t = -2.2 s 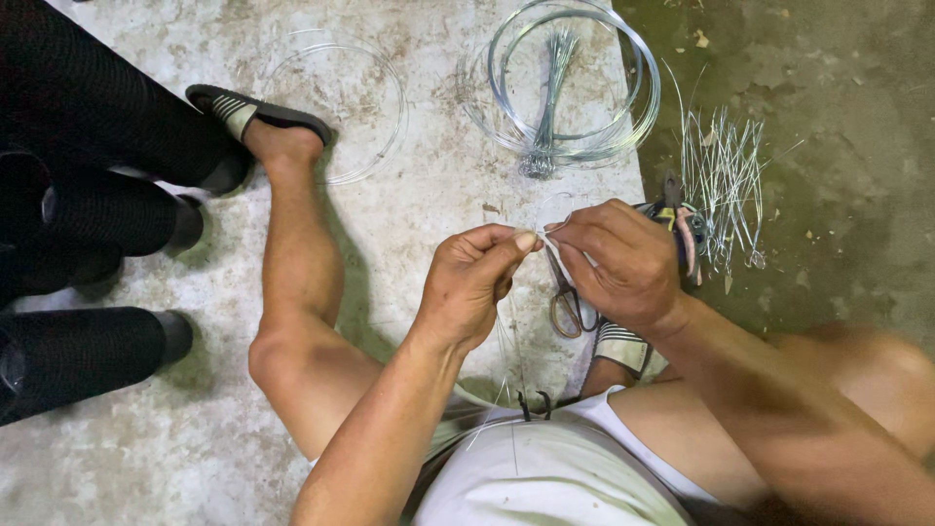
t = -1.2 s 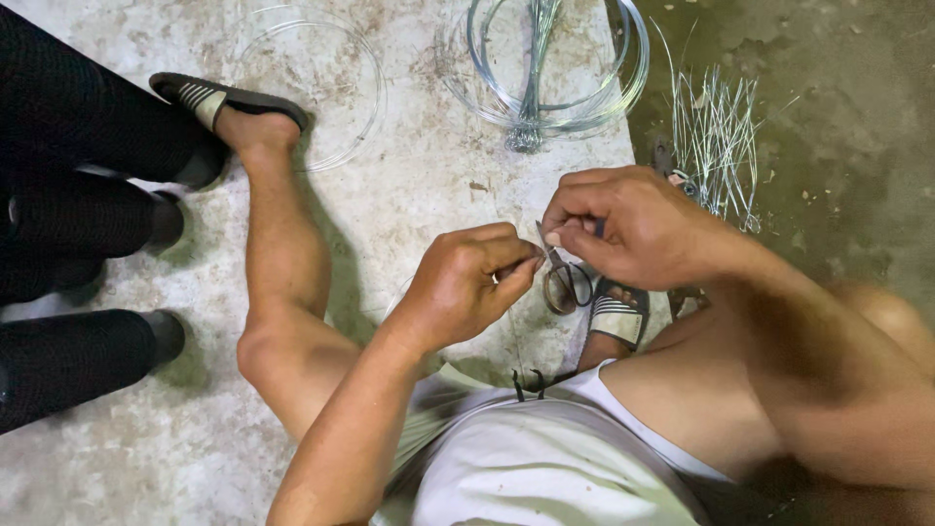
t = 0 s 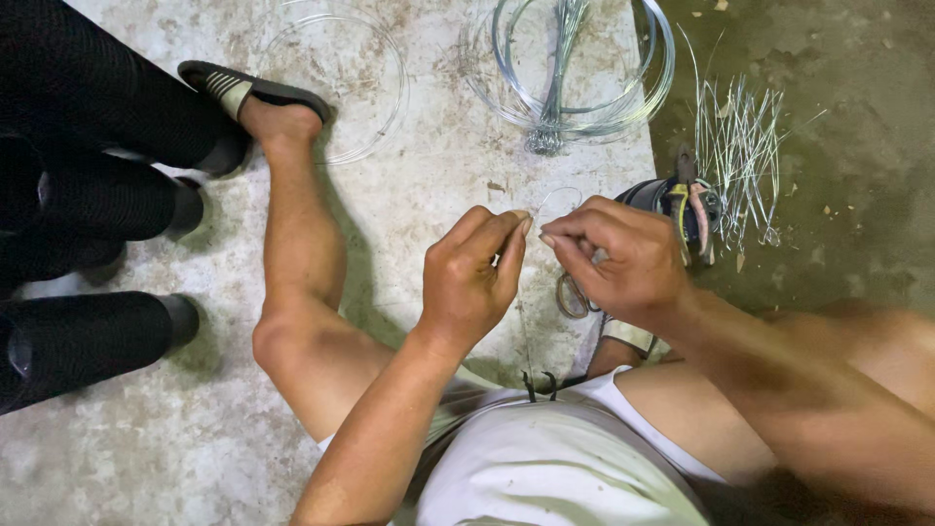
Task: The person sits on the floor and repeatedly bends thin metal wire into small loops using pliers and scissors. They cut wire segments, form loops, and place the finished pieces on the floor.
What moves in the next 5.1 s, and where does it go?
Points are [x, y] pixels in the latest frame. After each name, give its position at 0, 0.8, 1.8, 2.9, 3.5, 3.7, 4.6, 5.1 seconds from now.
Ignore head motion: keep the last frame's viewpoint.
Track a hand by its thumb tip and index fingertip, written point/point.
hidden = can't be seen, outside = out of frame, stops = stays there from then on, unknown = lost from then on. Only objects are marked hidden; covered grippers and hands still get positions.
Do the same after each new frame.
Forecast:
thin metal wire piece: [536, 228] [573, 268] [541, 231] [541, 239] [539, 228] [536, 228] [552, 252] [562, 269]
left hand: [526, 227]/[525, 216] [556, 283]/[559, 273] [531, 241]/[528, 234] [520, 250]/[528, 234] [525, 231]/[523, 219] [528, 235]/[525, 225] [541, 266]/[538, 256] [544, 282]/[550, 274]
right hand: [553, 240]/[555, 233] [573, 259]/[578, 264] [555, 239]/[560, 233] [555, 245]/[550, 251] [554, 240]/[550, 247] [554, 240]/[548, 245] [566, 257]/[568, 249] [563, 261]/[575, 284]

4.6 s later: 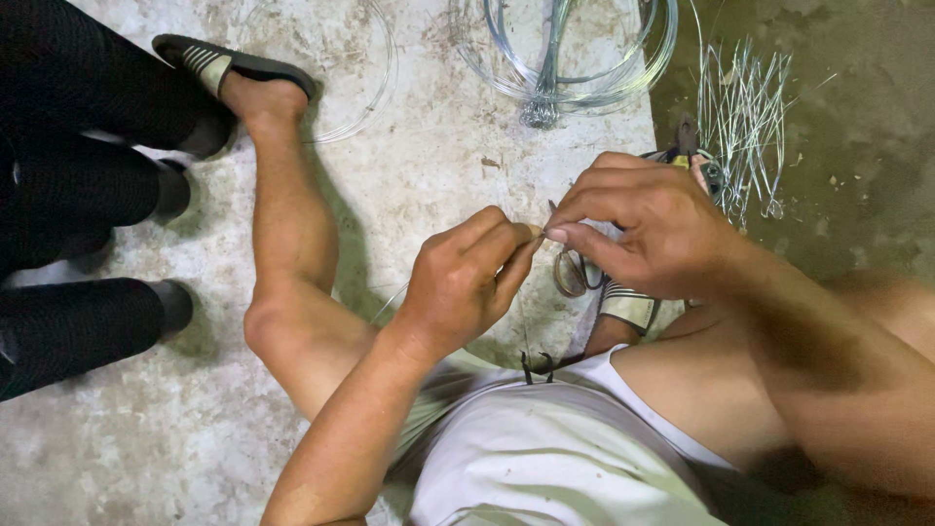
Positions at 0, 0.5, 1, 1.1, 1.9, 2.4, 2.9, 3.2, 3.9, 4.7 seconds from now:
thin metal wire piece: [542, 234] [554, 250] [536, 234] [535, 236] [545, 256] [547, 262] [532, 238] [533, 242] [544, 242] [498, 168]
left hand: [531, 249]/[528, 238] [535, 265]/[540, 257] [516, 248]/[513, 241] [520, 250]/[516, 244] [519, 271]/[531, 257] [521, 280]/[533, 267] [519, 251]/[516, 247] [522, 253]/[517, 250] [517, 257]/[521, 244] [523, 200]/[528, 198]
right hand: [557, 238]/[559, 229] [556, 242]/[570, 265] [556, 247]/[548, 220] [548, 246]/[543, 223] [562, 259]/[553, 260] [554, 265]/[554, 278] [545, 255]/[546, 232] [546, 250]/[548, 236] [571, 232]/[563, 239] [536, 211]/[529, 217]

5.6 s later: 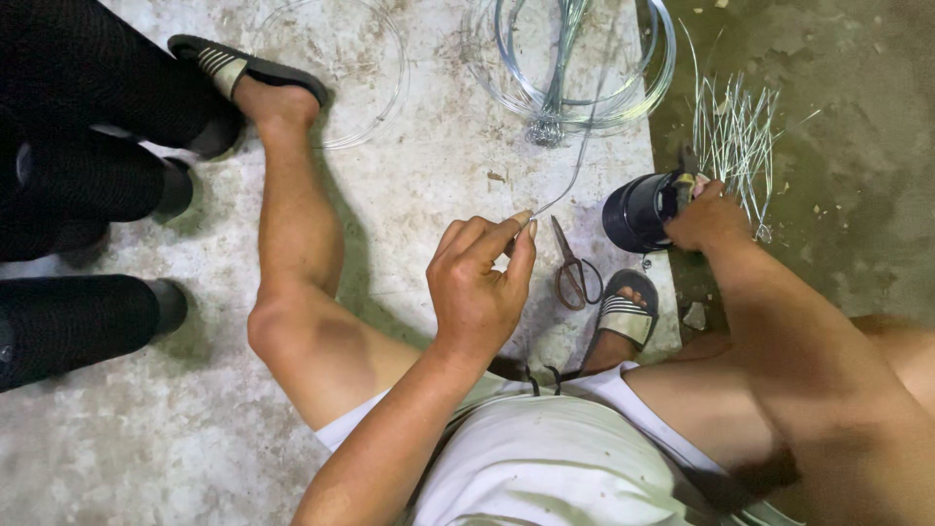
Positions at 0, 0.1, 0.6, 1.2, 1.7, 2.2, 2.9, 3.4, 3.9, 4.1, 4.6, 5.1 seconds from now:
thin metal wire piece: [570, 183] [546, 176] [484, 165] [492, 180] [489, 177] [485, 174] [485, 171] [481, 174] [475, 169] [474, 173] [476, 171] [488, 167]
pliers with yellow and pink handles: [692, 184] [699, 175] [561, 227] [546, 245] [544, 249] [545, 251] [543, 249] [534, 245] stops
left hand: [530, 229]/[526, 214] [519, 230]/[517, 214] [465, 225]/[463, 214] [468, 226]/[465, 218] [471, 228]/[474, 227] [465, 227]/[475, 231] [473, 238]/[457, 220] [463, 221]/[454, 207] [464, 217]/[456, 210] [463, 217]/[456, 211] [464, 218]/[465, 218] [462, 216]/[470, 218]
right hand: [671, 223]/[721, 187] [681, 206]/[730, 183] [574, 269]/[553, 244] [568, 289]/[552, 270] [566, 296]/[553, 275] [565, 297]/[554, 279] [563, 285]/[560, 266] [558, 292]/[541, 276] [552, 292]/[538, 268] [549, 293]/[545, 269] [552, 291]/[549, 264] [550, 290]/[537, 262]

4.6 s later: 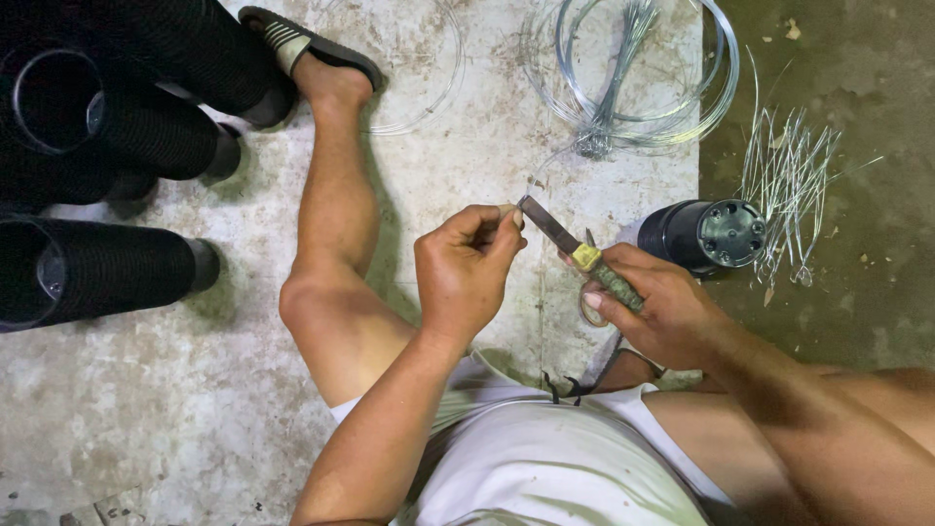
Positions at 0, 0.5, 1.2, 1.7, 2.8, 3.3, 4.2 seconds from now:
pliers with yellow and pink handles: [583, 256] [585, 255] [589, 255] [587, 260] [590, 270] stops
left hand: [517, 218]/[517, 217] [514, 216]/[519, 219] [493, 209]/[529, 238] [515, 238]/[501, 233] [514, 239]/[518, 237] stops
right hand: [592, 301]/[591, 274] [591, 299]/[580, 270] [595, 297]/[592, 279] [601, 299]/[587, 274] [594, 309]/[584, 291] [593, 314]/[576, 286] [594, 311]/[580, 294]

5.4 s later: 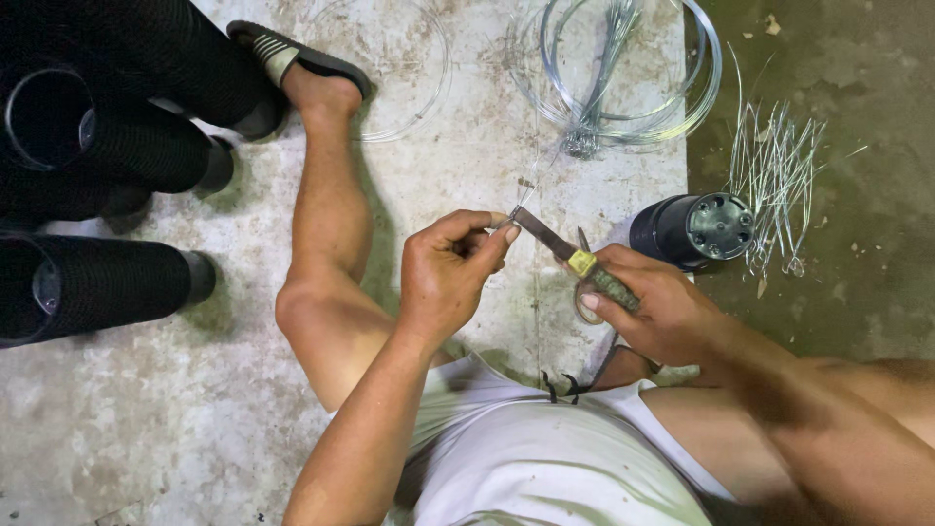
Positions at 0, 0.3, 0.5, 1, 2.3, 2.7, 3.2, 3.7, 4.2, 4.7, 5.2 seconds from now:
thin metal wire piece: [527, 191] [536, 188] [533, 186] [535, 179] [621, 182] [633, 195] [702, 230] [638, 230] [650, 222] [626, 229] [634, 224]
pliers with yellow and pink handles: [579, 262] [580, 259] [576, 257] [577, 252] [717, 201] [724, 220] stops
left hand: [512, 232]/[507, 224] [511, 230]/[506, 217] [511, 229]/[506, 223] [511, 226]/[507, 213] [550, 245]/[559, 244] [560, 251]/[562, 244] [583, 260]/[589, 275] [564, 300]/[568, 312] [528, 318]/[530, 308] [510, 308]/[512, 300] [514, 309]/[515, 299]
right hand: [589, 301]/[580, 283] [590, 301]/[581, 277] [587, 300]/[584, 270] [590, 298]/[583, 276] [689, 237]/[731, 215] [623, 232]/[606, 205] [594, 251]/[574, 248] [686, 186]/[661, 193] [723, 165]/[698, 174] [727, 164]/[705, 162] [741, 155]/[722, 157]

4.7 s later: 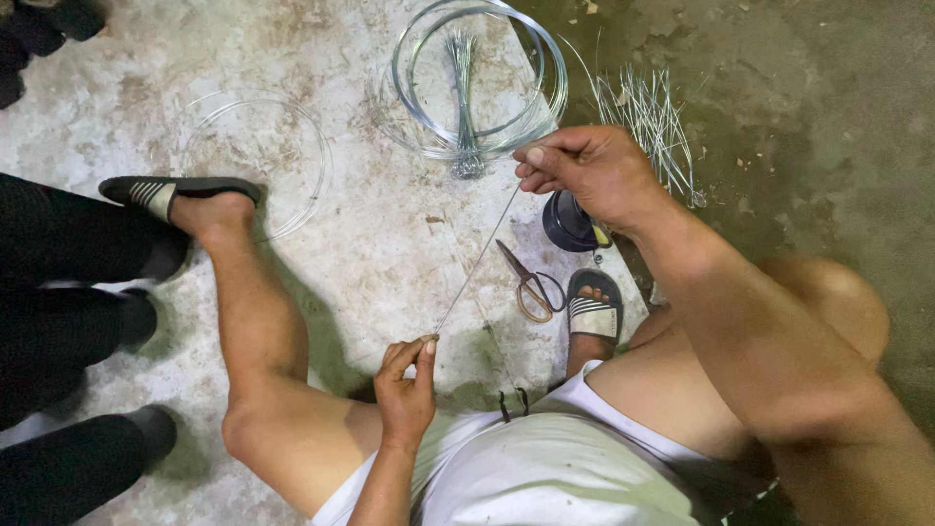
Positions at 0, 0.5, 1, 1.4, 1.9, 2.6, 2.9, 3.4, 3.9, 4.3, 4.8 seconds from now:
thin metal wire piece: [492, 237] [492, 232] [388, 274] [371, 260] [348, 296] [362, 339] [408, 331] [406, 329] [390, 261] [397, 261] [403, 262]
pliers with yellow and pink handles: [599, 234] [599, 234] [599, 234] [599, 234] [599, 234] [599, 234] [569, 166] [571, 165] [405, 260] [401, 273] [398, 278]
left hand: [433, 346]/[433, 338] [432, 348]/[430, 337] [445, 299]/[451, 293] [432, 281]/[447, 269] [252, 270]/[266, 252] [299, 272]/[316, 258] [412, 273]/[423, 262] [413, 276]/[421, 269] [395, 271]/[402, 260] [401, 273]/[409, 262] [406, 274]/[414, 266]
right hand: [535, 153]/[522, 156] [537, 143]/[529, 149] [461, 311]/[450, 310] [466, 304]/[465, 298] [475, 327]/[470, 321] [490, 310]/[502, 284] [562, 207]/[609, 160] [578, 184]/[614, 153] [479, 279]/[475, 274] [476, 289]/[473, 278] [473, 289]/[480, 275]

